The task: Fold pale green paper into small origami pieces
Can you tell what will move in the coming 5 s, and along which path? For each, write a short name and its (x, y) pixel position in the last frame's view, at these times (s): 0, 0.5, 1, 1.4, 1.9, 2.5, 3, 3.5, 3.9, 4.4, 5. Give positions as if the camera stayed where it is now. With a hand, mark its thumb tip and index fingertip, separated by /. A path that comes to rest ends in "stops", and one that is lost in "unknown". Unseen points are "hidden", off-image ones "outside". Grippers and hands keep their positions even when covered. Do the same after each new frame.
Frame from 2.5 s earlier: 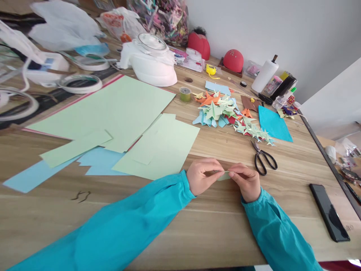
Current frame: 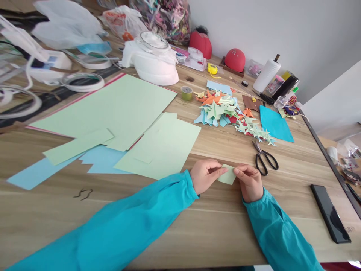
small pale green folded paper: (227, 175) (229, 174) (228, 173) (227, 199) (230, 198) (228, 194) (224, 196) (228, 192) (226, 191) (220, 190) (219, 187)
left hand: (228, 169)/(220, 178) (229, 172)/(223, 179) (228, 169)/(224, 175) (231, 191)/(222, 195) (233, 190)/(223, 193) (228, 183)/(214, 188) (224, 184)/(214, 189) (219, 182)/(213, 189) (225, 172)/(220, 181) (229, 176)/(221, 182) (227, 173)/(221, 179)
right hand: (233, 171)/(235, 172) (236, 169)/(237, 170) (237, 168)/(239, 170) (222, 184)/(228, 197) (227, 180)/(227, 191) (225, 177)/(232, 191) (225, 180)/(227, 193) (230, 177)/(230, 188) (229, 178)/(225, 187) (226, 179)/(230, 190) (230, 181)/(232, 193)

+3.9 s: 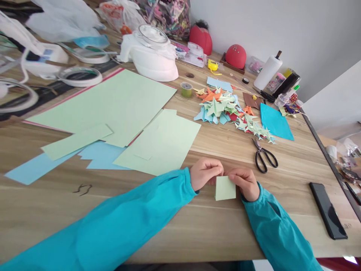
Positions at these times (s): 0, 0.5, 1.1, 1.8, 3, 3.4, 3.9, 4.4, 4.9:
small pale green folded paper: (226, 188) (220, 187) (219, 184) (217, 174) (220, 195) (231, 186) (232, 186) (230, 184) (226, 182)
left hand: (224, 169)/(220, 178) (229, 173)/(221, 179) (227, 170)/(220, 176) (222, 159)/(218, 166) (225, 180)/(218, 188) (222, 175)/(219, 183) (222, 174)/(220, 182) (226, 169)/(222, 177) (229, 177)/(221, 182)
right hand: (228, 175)/(225, 184) (226, 176)/(229, 187) (230, 178)/(232, 190) (234, 169)/(231, 179) (227, 177)/(232, 189) (237, 170)/(238, 182) (238, 171)/(239, 183) (238, 170)/(238, 181) (233, 167)/(235, 179)

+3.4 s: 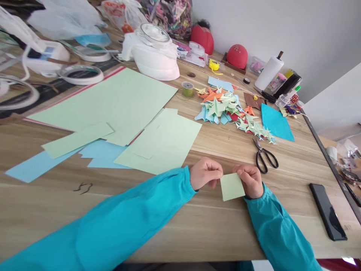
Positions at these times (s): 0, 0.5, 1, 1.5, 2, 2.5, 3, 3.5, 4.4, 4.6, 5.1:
small pale green folded paper: (232, 186) (232, 186) (231, 184) (227, 182) (221, 183) (223, 192) (223, 186) (223, 178) (226, 166) (225, 167) (225, 164)
left hand: (223, 175)/(220, 183) (223, 174)/(220, 182) (227, 169)/(223, 177) (230, 177)/(222, 182) (229, 173)/(227, 177) (228, 175)/(221, 184) (229, 172)/(223, 180) (228, 163)/(222, 172) (227, 167)/(231, 155) (225, 162)/(231, 159) (230, 177)/(232, 158)
right hand: (238, 170)/(239, 182) (238, 171)/(240, 183) (239, 170)/(239, 181) (234, 168)/(236, 179) (227, 176)/(232, 190) (227, 179)/(232, 190) (228, 178)/(233, 187) (233, 173)/(236, 185) (233, 165)/(233, 176) stops

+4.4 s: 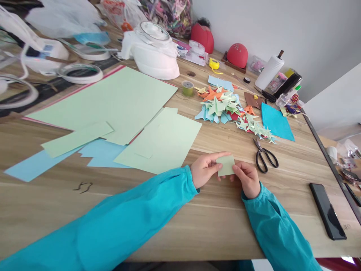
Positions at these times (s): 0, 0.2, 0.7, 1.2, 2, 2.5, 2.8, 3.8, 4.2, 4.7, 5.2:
small pale green folded paper: (226, 166) (225, 166) (225, 163) (224, 162) (233, 186) (225, 159) (228, 162) (229, 159) (227, 154) (227, 157) (230, 158)
left hand: (227, 166)/(231, 154) (225, 162)/(231, 159) (230, 177)/(232, 157) (227, 159)/(228, 152) (231, 175)/(227, 173) (221, 157)/(210, 154) (224, 159)/(212, 158) (226, 165)/(231, 165) (226, 168)/(228, 162) (226, 166)/(227, 165) (231, 165)/(226, 169)

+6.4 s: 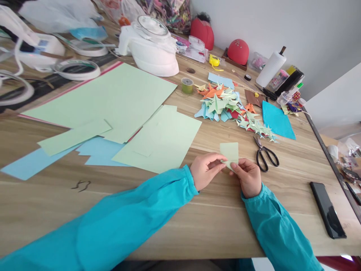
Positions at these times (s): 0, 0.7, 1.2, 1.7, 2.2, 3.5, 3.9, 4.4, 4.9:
right hand: (231, 165)/(231, 164) (232, 164)/(231, 164) (233, 163)/(232, 164) (233, 163)/(232, 163) (233, 164)/(231, 164) (226, 168)/(230, 172) (227, 168)/(231, 173) (225, 173)/(226, 176) (230, 167)/(233, 176)

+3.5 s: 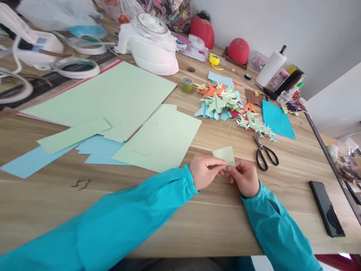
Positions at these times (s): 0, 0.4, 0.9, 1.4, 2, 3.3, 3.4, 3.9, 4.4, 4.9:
left hand: (225, 165)/(228, 167) (226, 168)/(228, 165) (226, 167)/(228, 167) (225, 163)/(226, 160) (224, 161)/(224, 158) (226, 167)/(229, 165) (226, 168)/(229, 167) (228, 166)/(229, 165) (229, 163)/(230, 163) (225, 166)/(226, 155)

